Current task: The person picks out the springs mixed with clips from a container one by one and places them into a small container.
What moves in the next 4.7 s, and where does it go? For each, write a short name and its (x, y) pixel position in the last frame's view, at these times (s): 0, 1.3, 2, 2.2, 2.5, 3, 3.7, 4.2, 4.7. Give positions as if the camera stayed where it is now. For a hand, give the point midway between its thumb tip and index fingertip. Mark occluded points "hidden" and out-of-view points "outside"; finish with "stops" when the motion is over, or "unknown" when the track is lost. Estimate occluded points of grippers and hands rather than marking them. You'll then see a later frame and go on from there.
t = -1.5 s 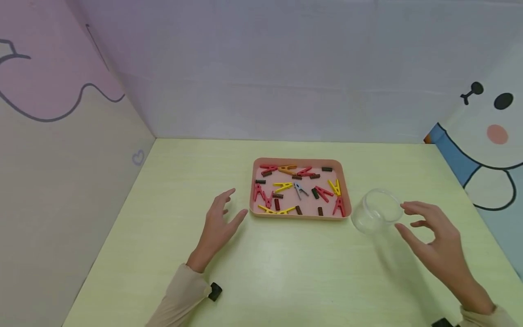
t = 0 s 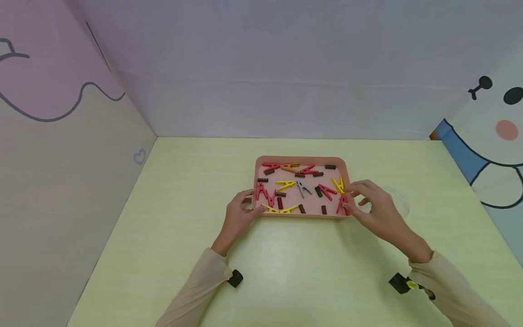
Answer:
small dark brown spring: (324, 210) (324, 210) (322, 209) (322, 209) (322, 208) (322, 206) (325, 203) (332, 204) (339, 204)
right hand: (343, 199) (324, 203) (319, 209) (319, 210) (318, 210) (319, 208) (323, 206) (329, 207) (336, 207)

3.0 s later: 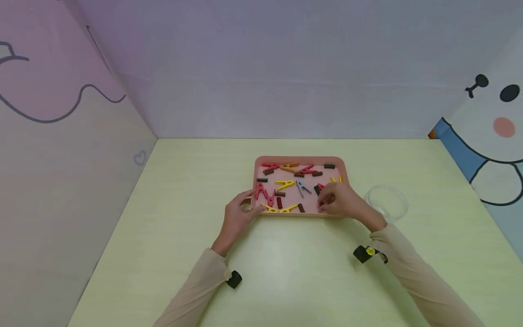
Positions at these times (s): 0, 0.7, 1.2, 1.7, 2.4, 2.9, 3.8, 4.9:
small dark brown spring: (321, 204) (324, 202) (331, 202) (338, 202) (352, 197) (362, 193) (374, 194) (376, 205)
right hand: (318, 207) (322, 204) (328, 206) (335, 205) (349, 199) (361, 200) (372, 200) (372, 198)

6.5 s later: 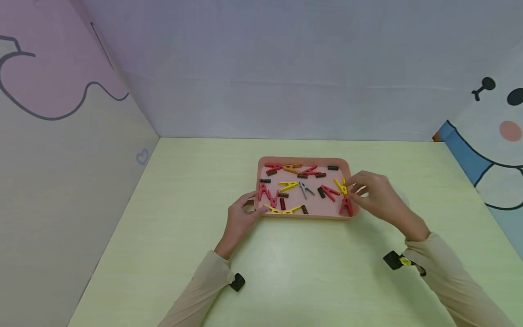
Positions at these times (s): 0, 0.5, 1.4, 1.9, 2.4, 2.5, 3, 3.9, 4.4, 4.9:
small black spring: (321, 193) (321, 193) (321, 193) (321, 193) (320, 192) (320, 192) (320, 191) (327, 190) (338, 188) (348, 187)
right hand: (345, 192) (333, 190) (321, 190) (317, 190) (314, 192) (315, 193) (316, 194) (324, 191) (333, 191) (344, 190)

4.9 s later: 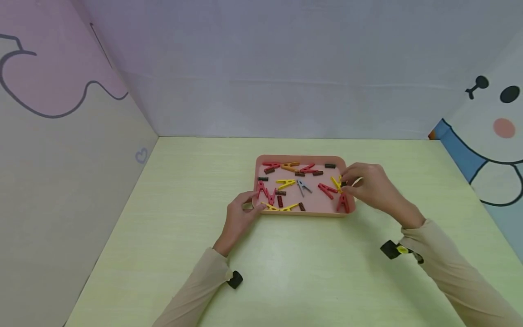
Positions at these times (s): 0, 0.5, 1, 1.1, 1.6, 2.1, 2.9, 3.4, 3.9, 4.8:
small black spring: (344, 183) (353, 186) (363, 187) (365, 188) (369, 189) (373, 191) (361, 201) stops
right hand: (340, 186) (350, 188) (360, 189) (361, 190) (366, 192) (369, 193) (371, 193) (368, 189) (358, 186) (333, 191)

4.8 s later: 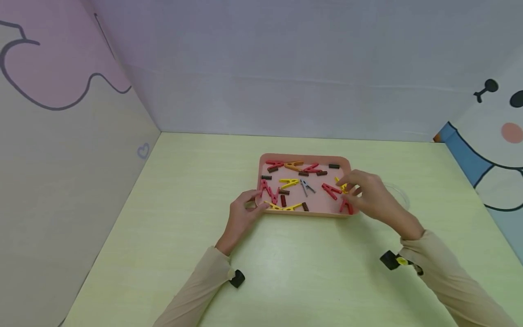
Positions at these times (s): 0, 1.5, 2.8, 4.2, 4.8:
right hand: (338, 192) (308, 202) (303, 207) (304, 205) (309, 202)

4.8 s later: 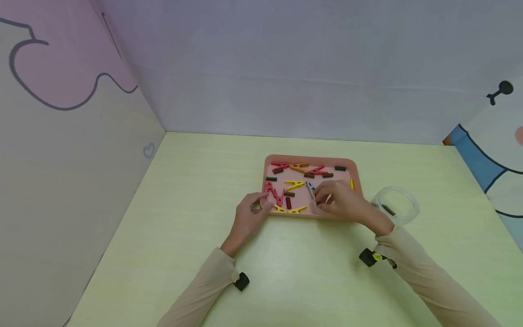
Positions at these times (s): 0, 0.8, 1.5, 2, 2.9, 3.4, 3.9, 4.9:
small dark brown spring: (318, 203) (329, 202) (340, 202) (348, 201) (365, 199) (370, 196) (377, 195) (384, 199)
right hand: (315, 205) (327, 205) (337, 205) (345, 205) (362, 202) (368, 201) (375, 202) (383, 204)

